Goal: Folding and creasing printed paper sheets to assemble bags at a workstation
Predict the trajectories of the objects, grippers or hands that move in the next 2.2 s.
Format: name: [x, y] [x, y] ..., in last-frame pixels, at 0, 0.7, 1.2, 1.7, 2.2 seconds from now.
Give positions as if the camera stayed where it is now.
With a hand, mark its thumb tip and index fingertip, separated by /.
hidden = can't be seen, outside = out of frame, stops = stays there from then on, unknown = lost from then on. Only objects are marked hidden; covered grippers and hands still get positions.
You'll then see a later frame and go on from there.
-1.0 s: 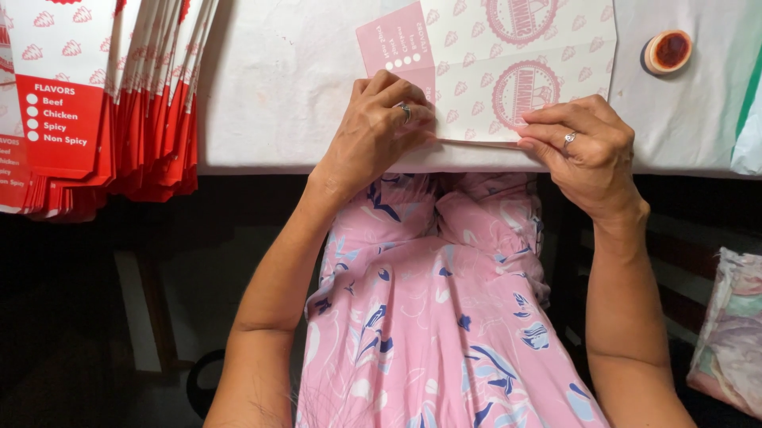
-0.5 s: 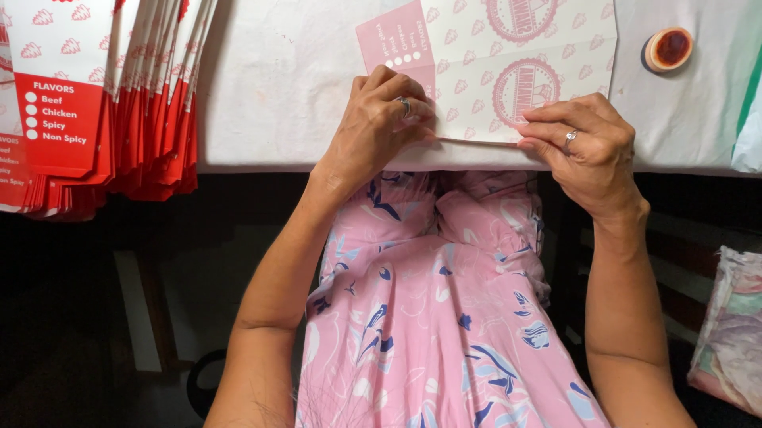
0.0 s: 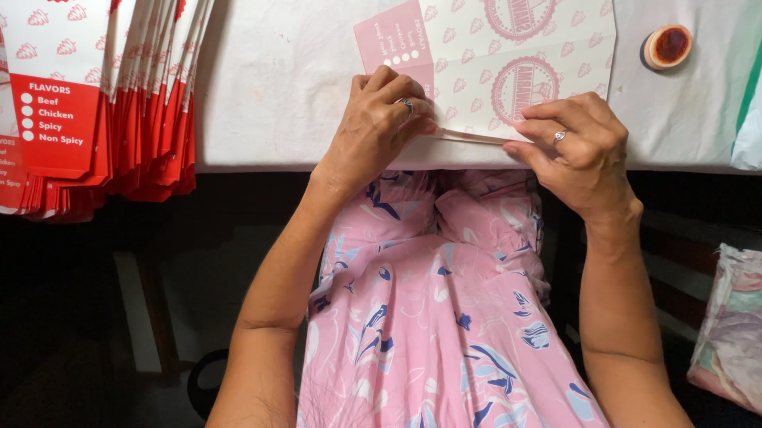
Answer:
right hand: [504, 135]/[521, 130] [509, 128]/[520, 131] [509, 121]/[523, 123] [505, 126]/[522, 126] [493, 123]/[507, 121]

